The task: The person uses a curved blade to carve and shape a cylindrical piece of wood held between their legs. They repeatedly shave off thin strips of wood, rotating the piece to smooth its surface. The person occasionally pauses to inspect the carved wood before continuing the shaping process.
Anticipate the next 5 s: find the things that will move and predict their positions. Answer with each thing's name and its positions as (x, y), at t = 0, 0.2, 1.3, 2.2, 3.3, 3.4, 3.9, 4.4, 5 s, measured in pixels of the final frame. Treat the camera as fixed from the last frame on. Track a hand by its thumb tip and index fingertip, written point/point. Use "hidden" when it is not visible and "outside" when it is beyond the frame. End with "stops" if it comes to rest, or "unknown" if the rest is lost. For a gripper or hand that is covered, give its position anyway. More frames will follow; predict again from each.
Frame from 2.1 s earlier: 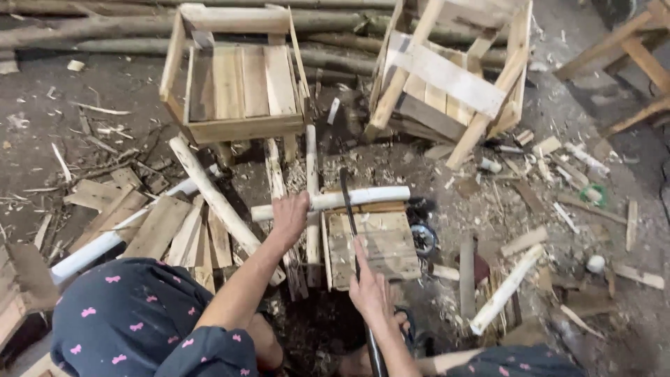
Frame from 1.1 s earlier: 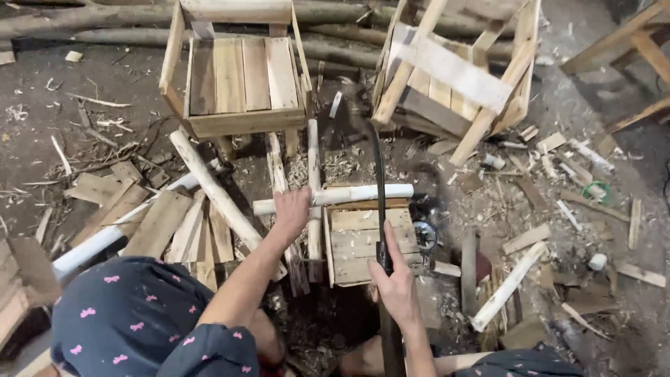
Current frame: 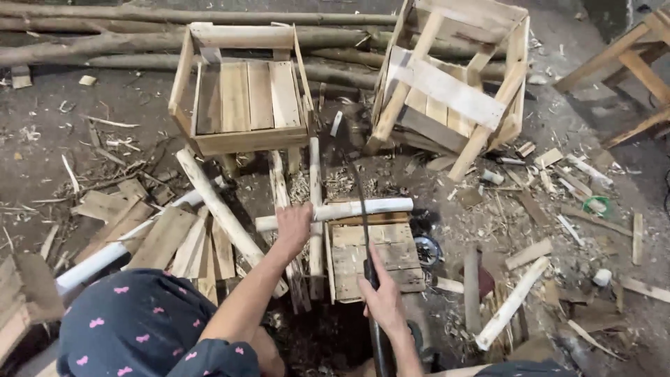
curved billhook blade: (368, 257) (364, 270) (391, 265) (393, 272) (438, 269) (434, 270) (419, 269) (386, 282) (392, 287)
pale cylindrical wood piece: (335, 212) (335, 210) (336, 214) (339, 218) (320, 251) (326, 241) (336, 198) (319, 235) (294, 242)
small slatted wooden stool: (375, 257) (375, 257) (375, 257) (375, 257) (375, 257) (382, 244) (397, 242) (384, 246) (384, 246)
left hand: (308, 220)/(305, 218) (318, 222)/(306, 216) (359, 214)/(349, 196) (359, 211)/(360, 206) (345, 237)/(332, 220) (347, 231)/(337, 213) (358, 187)/(356, 183) (342, 217)/(337, 214) (313, 219)/(305, 222)
right hand: (363, 284)/(373, 243) (355, 286)/(363, 246) (380, 283)/(395, 249) (384, 292)/(398, 257) (425, 294)/(428, 273) (420, 294)/(424, 270) (413, 287)/(413, 282) (381, 301)/(371, 269) (380, 300)/(371, 282)

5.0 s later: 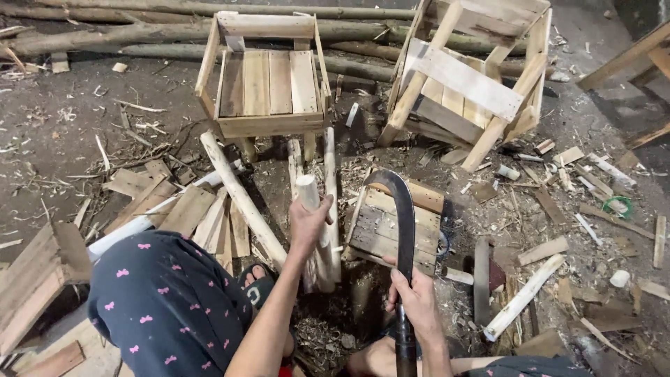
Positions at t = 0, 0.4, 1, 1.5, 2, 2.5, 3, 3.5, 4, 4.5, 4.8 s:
curved billhook blade: (405, 262) (400, 260) (381, 255) (362, 250) (365, 254) (367, 246) (363, 235) (353, 242) (345, 241) (345, 247) (358, 247)
pale cylindrical wood piece: (313, 220) (307, 224) (329, 227) (343, 234) (343, 234) (348, 221) (345, 211) (340, 218) (327, 216) (314, 214) (314, 216)
slim peeled wooden stick: (332, 199) (328, 187) (327, 135) stops
left hand: (331, 198)/(323, 202) (324, 203)/(322, 206) (350, 219)/(346, 227) (367, 232)/(354, 231) (365, 224)/(352, 234) (355, 237)/(348, 211) (333, 237)/(334, 212) (246, 191)/(231, 173) (335, 207)/(335, 202) (302, 197)/(308, 198) (299, 195)/(305, 198)
right hand: (394, 274)/(385, 258) (389, 273)/(381, 258) (367, 258)/(368, 226) (349, 256)/(347, 259) (352, 267)/(349, 271) (358, 253)/(353, 254) (353, 238)/(351, 252) (347, 251)/(360, 209) (337, 257)/(347, 225) (343, 260)/(349, 230) (349, 252)/(351, 225)

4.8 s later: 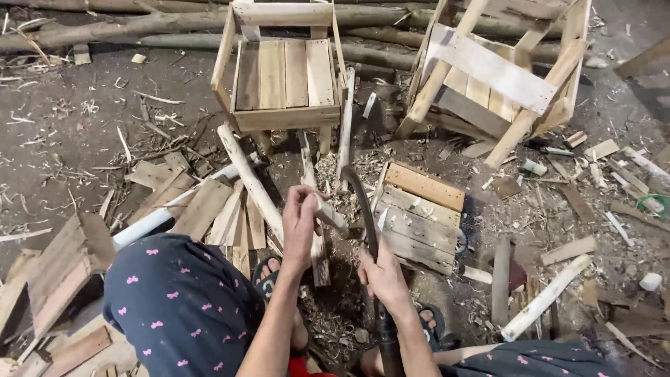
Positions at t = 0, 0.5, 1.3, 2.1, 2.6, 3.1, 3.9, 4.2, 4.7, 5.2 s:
curved billhook blade: (373, 246) (364, 244) (372, 246) (375, 249) (377, 248) (379, 237) (403, 241) (364, 236) (376, 248) (353, 240)
pale cylindrical wood piece: (328, 214) (336, 216) (352, 223) (354, 223) (357, 220) (356, 216) (368, 206) (351, 215) (357, 222) (334, 212)
left hand: (313, 193)/(319, 195) (325, 204)/(332, 204) (362, 233)/(363, 211) (361, 235)/(366, 208) (364, 228)/(367, 205) (304, 213)/(309, 188) (294, 192)/(283, 172) (278, 193)/(270, 179) (264, 191)/(249, 177) (265, 185)/(262, 173)
right hand: (363, 251)/(366, 223) (351, 253)/(355, 219) (358, 251)/(353, 247) (361, 260)/(357, 262) (364, 262)/(364, 257) (365, 241)/(359, 247) (388, 257)/(384, 250) (359, 256)/(376, 209) (372, 266)/(386, 222) (346, 258)/(354, 215)

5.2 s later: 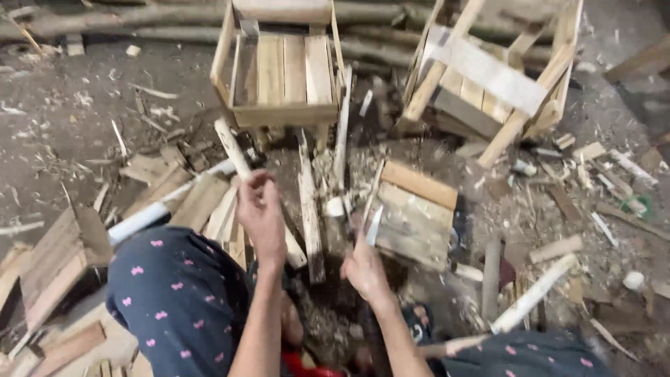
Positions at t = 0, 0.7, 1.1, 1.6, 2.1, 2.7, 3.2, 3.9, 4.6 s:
curved billhook blade: (354, 239) (346, 251) (343, 245) (350, 246) (363, 242) (359, 243) (344, 247) (358, 246) (361, 250)
pale cylindrical wood piece: (336, 212) (326, 219) (326, 215) stops
left hand: (270, 184)/(267, 171) (318, 195)/(322, 195) (306, 197)/(316, 199) (302, 196)/(311, 200) (297, 195)/(311, 195) (303, 193)/(309, 198) (310, 197)/(314, 198) (312, 197)/(320, 199) (311, 201)/(319, 201)
right hand: (347, 256)/(355, 215) (342, 262)/(350, 218) (342, 258)/(339, 244) (341, 249)/(341, 267) (358, 242)/(351, 256) (347, 252)/(343, 252) (340, 255)/(339, 246) (348, 262)/(344, 271) (351, 261)/(345, 272)

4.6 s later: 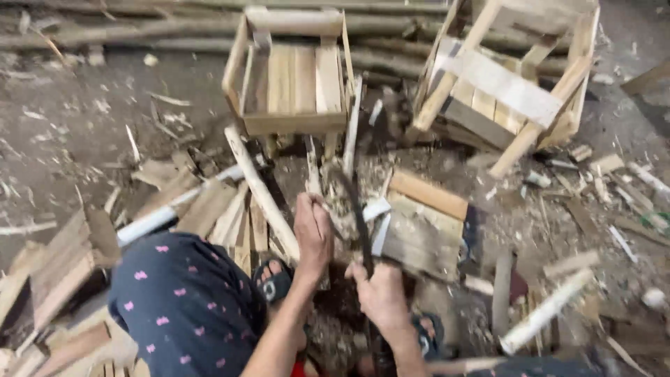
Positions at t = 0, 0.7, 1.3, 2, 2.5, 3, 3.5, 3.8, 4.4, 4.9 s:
curved billhook blade: (367, 257) (357, 258) (359, 263) (405, 264) (349, 256) (351, 252) (361, 250) (354, 252) (340, 256) (347, 257)
pale cylindrical wood piece: (332, 218) (332, 219) (331, 225) (286, 227) (320, 219) stops
left hand: (316, 206)/(325, 205) (314, 200)/(325, 204) (311, 202)/(329, 208) (200, 205)/(220, 218) (304, 189)/(312, 195) (293, 200)/(300, 208) (301, 199)/(308, 202) (302, 197)/(304, 206) (301, 195)/(305, 204) (306, 198)/(309, 209)
right hand: (356, 268)/(350, 279) (343, 253)/(362, 247) (349, 265)/(347, 279) (388, 267)/(377, 278) (346, 267)/(342, 282) (340, 262)/(341, 278) (345, 262)/(341, 273) (344, 261)/(337, 275) (336, 275)/(344, 283) (340, 267)/(349, 281)

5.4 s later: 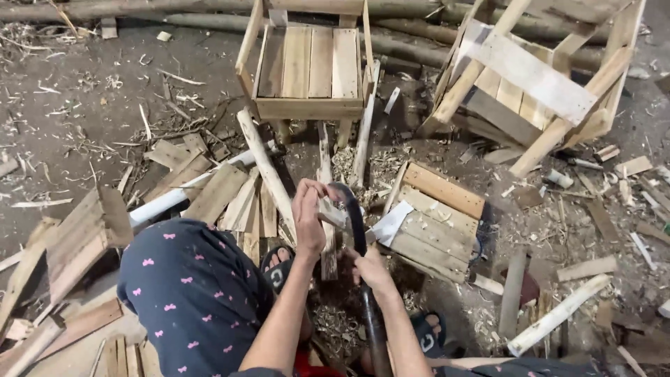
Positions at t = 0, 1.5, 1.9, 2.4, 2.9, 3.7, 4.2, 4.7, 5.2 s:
curved billhook blade: (360, 247) (363, 247) (360, 243) (348, 237) (346, 246) (348, 245) (354, 243) (350, 241) (348, 246)
left hand: (315, 186)/(324, 194) (292, 188)/(308, 200) (296, 180)/(305, 188) (306, 184)/(310, 191) (303, 184)/(308, 190) (305, 181)/(312, 189) (309, 182)/(316, 189) (304, 182)/(314, 189) (311, 187)/(314, 190)
right hand: (353, 254)/(350, 258) (355, 249)/(348, 256) (349, 245)/(343, 249) (338, 243)/(338, 257) (342, 259)/(347, 265) (345, 260)/(351, 264) (351, 257)/(356, 261) (347, 256)/(347, 261) (353, 262)/(351, 265)

